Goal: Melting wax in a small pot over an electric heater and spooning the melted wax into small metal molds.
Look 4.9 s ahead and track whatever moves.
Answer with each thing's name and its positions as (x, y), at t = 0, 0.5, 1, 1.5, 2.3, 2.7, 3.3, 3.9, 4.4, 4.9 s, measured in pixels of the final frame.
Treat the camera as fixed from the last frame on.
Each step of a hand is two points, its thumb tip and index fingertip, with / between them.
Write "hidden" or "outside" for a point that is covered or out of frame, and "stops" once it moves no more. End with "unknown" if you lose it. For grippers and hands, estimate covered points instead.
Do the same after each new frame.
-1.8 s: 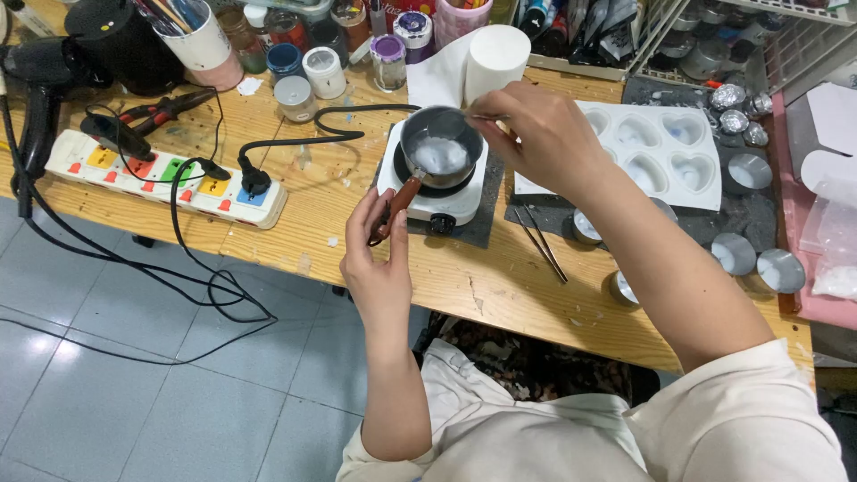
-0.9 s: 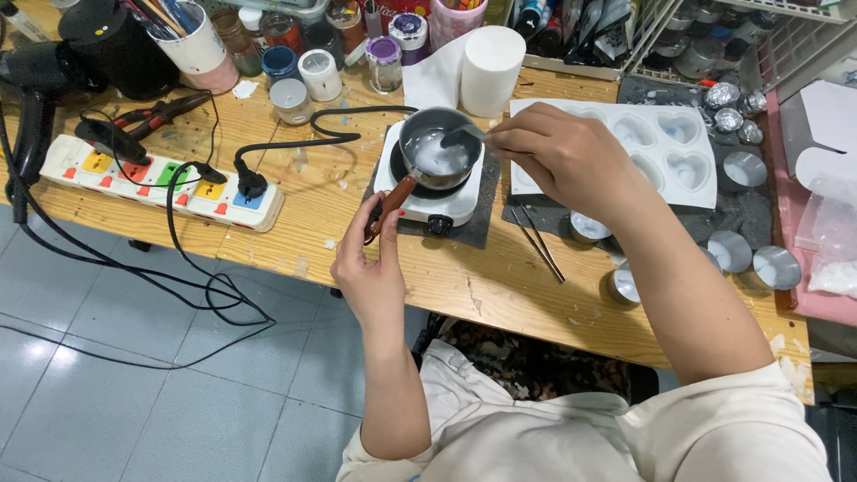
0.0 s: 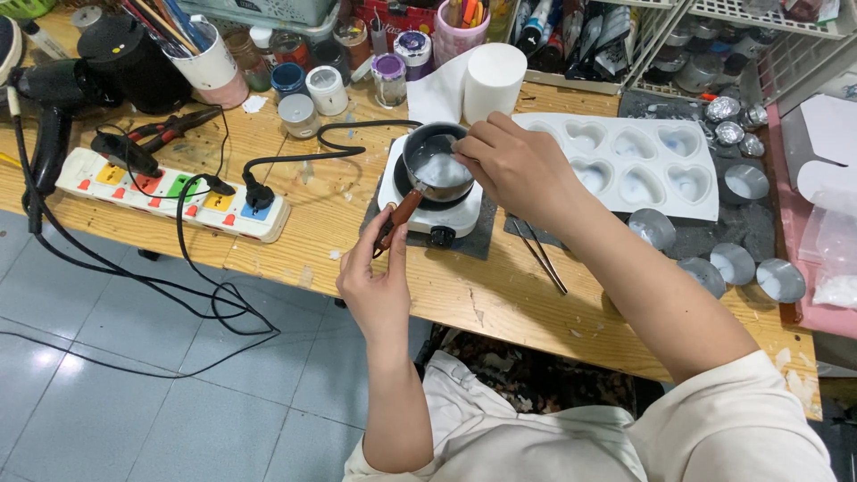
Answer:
metal spoon: (455, 151) (463, 142) (467, 142) (463, 145) (470, 137) (475, 135) (475, 122) (486, 132) (449, 135) (487, 130)
right hand: (459, 161)/(465, 152) (469, 154)/(475, 145) (475, 156)/(478, 147) (470, 165)/(475, 155) (479, 149)/(484, 141) (491, 117)/(495, 119) (475, 102)/(478, 113) (505, 136)/(508, 133) (451, 103)/(465, 105) (512, 102)/(502, 119)

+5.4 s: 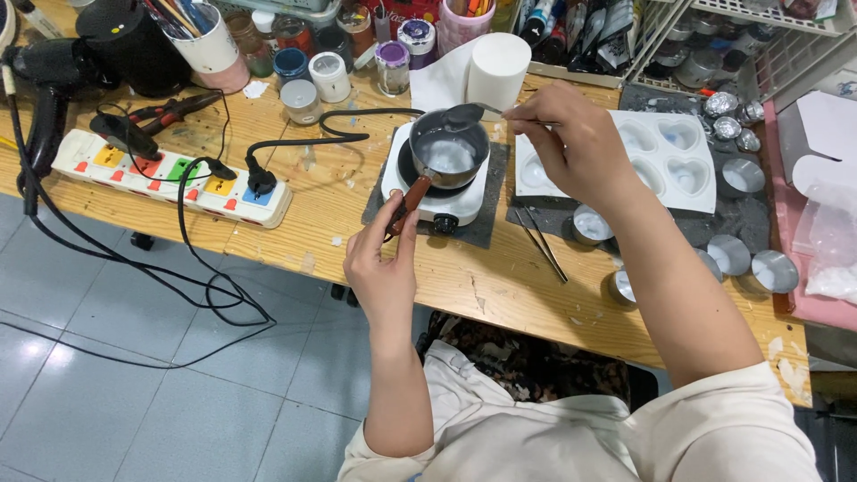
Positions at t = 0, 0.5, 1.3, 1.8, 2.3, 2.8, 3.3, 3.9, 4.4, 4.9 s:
metal spoon: (495, 111) (485, 113) (492, 130) (488, 136) (495, 142) (498, 148) (502, 141) (499, 138) (500, 147) (511, 152)
left hand: (418, 220)/(399, 195) (417, 221)/(400, 197) (419, 220)/(400, 197) (420, 221)/(402, 198) (424, 222)/(406, 198) (436, 222)/(424, 200) (443, 224)/(434, 206) stops
right hand: (516, 123)/(522, 120) (508, 104)/(503, 105) (499, 130)/(503, 128) (498, 161)/(499, 152) (499, 145)/(505, 141) (504, 142)/(513, 146) (512, 114)/(516, 118) (507, 139)/(513, 133) (509, 142)/(520, 144) (521, 134)/(524, 151)

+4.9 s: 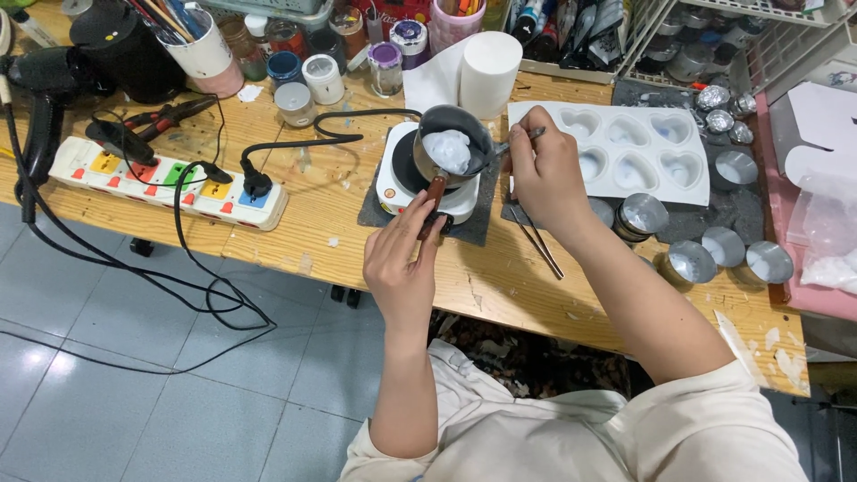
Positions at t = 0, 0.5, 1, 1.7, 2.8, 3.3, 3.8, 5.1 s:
metal spoon: (503, 147) (486, 126) (499, 148) (493, 116) (474, 113) (489, 124) (501, 118) (491, 152)
left hand: (440, 222)/(429, 203) (438, 221)/(426, 202) (443, 220)/(433, 202) (432, 218)/(419, 197) (427, 220)/(414, 200) (426, 218)/(412, 197) (424, 219)/(408, 196) (436, 220)/(425, 201)
right hand: (512, 129)/(516, 146) (491, 143)/(500, 138) (510, 130)/(515, 145) (508, 128)/(513, 129) (491, 78)/(488, 95) (522, 98)/(507, 114) (532, 88)/(523, 106) (504, 146)/(505, 154)

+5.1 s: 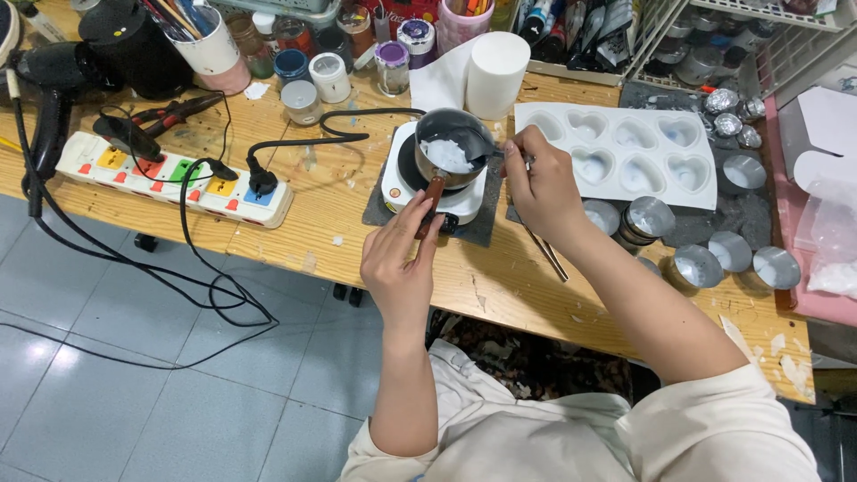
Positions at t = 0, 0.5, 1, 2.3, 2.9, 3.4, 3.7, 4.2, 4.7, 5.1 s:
metal spoon: (495, 153) (507, 139) (491, 136) (497, 126) (502, 130) (499, 118) (484, 136) (497, 130) (486, 145) (484, 153)
left hand: (439, 221)/(428, 201) (437, 220)/(426, 202) (433, 219)/(421, 200) (425, 220)/(411, 197) stops
right hand: (509, 147)/(510, 155) (523, 141)/(528, 145) (499, 147)/(504, 145) (527, 103)/(520, 117) (542, 113)/(530, 125) (530, 138)/(520, 130) (496, 153)/(492, 140) (519, 123)/(516, 128) (500, 170)/(498, 161) (508, 177)/(501, 169)

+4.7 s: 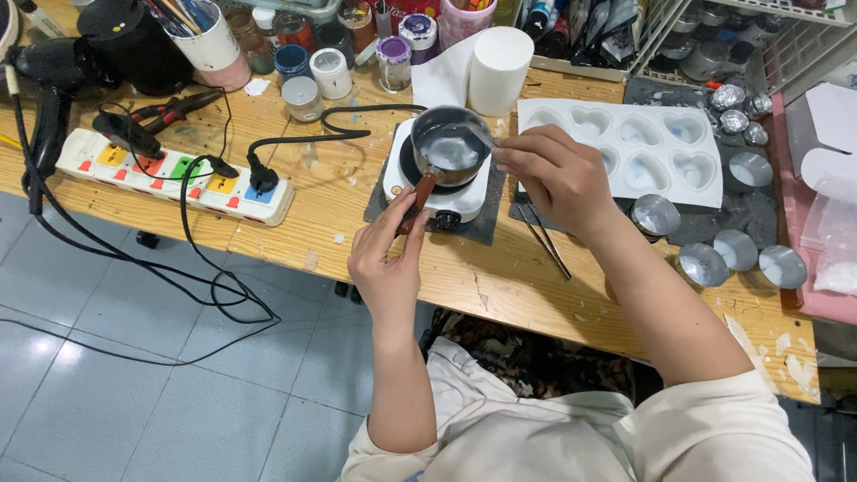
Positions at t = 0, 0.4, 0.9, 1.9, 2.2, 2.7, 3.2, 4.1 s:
metal spoon: (487, 141) (486, 148) (525, 130) (521, 132) (491, 143) (487, 141) (474, 135) (467, 127)
left hand: (426, 217)/(413, 195) (427, 218)/(413, 196) (424, 216)/(408, 193) (410, 218)/(395, 195) (412, 219)/(395, 196) (414, 220)/(399, 198) stops
right hand: (501, 166)/(500, 157) (510, 173)/(503, 165) (567, 130)/(560, 127) (559, 158)/(550, 148) (509, 161)/(508, 153) (509, 158)/(500, 150) (498, 147)/(487, 138) (484, 137)/(480, 128)

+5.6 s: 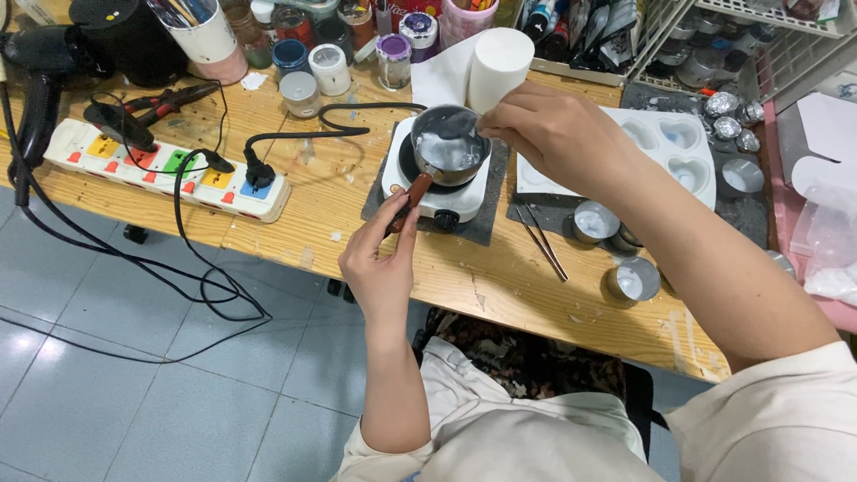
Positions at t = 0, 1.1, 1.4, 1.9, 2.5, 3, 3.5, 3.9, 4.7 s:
metal spoon: (474, 123) (480, 130) (491, 133) (476, 127) (495, 139) (463, 111) (442, 112) (470, 118) (472, 106)
right hand: (492, 136)/(489, 127) (504, 141)/(493, 130) (507, 145)/(506, 134) (496, 143)/(487, 130) (506, 152)/(515, 146) (465, 75)/(478, 82) (444, 108)/(443, 101) (509, 122)/(480, 122) (509, 122)/(492, 113)

